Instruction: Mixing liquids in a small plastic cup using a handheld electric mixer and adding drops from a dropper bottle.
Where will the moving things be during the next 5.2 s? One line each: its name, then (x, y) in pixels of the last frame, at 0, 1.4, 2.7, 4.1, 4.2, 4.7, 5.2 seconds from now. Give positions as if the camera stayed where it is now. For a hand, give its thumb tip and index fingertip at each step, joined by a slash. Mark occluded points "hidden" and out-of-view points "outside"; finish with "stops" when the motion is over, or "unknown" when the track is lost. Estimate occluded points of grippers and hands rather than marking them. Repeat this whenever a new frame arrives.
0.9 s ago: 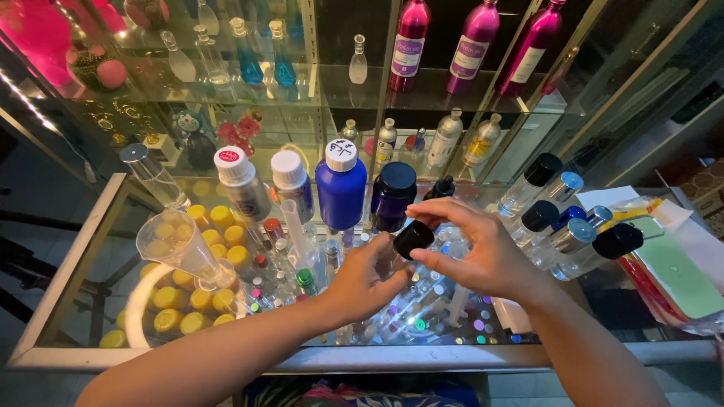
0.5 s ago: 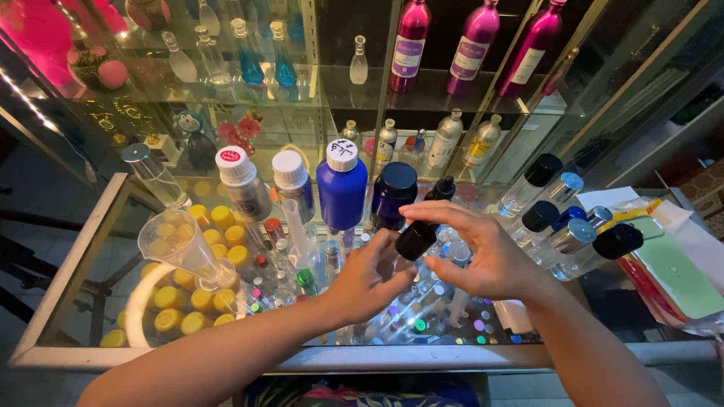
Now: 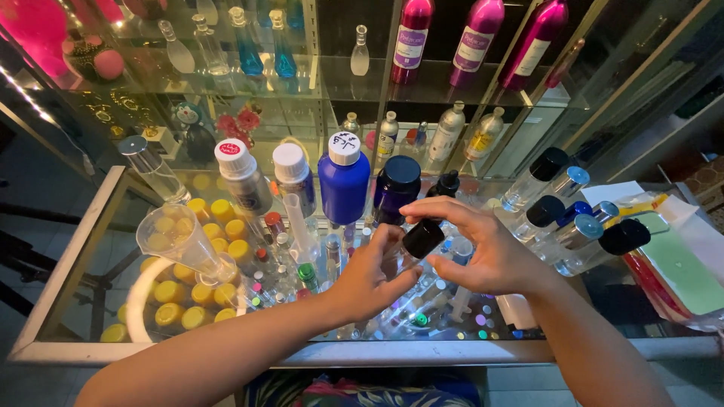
clear plastic conical measuring cup: (182, 243) (182, 243) (182, 243) (182, 243) (182, 243) (182, 243) (129, 202)
left hand: (419, 267)/(412, 246) (421, 268)/(413, 240) (417, 266)/(401, 237) (418, 270)/(409, 226) (414, 267)/(405, 227) (413, 267)/(396, 227) (414, 256)/(399, 220)
right hand: (424, 255)/(410, 218) (423, 251)/(420, 228) (468, 240)/(465, 232) (450, 219)/(452, 202) (377, 254)/(371, 207) (190, 276)/(151, 197) (117, 234)/(104, 157)

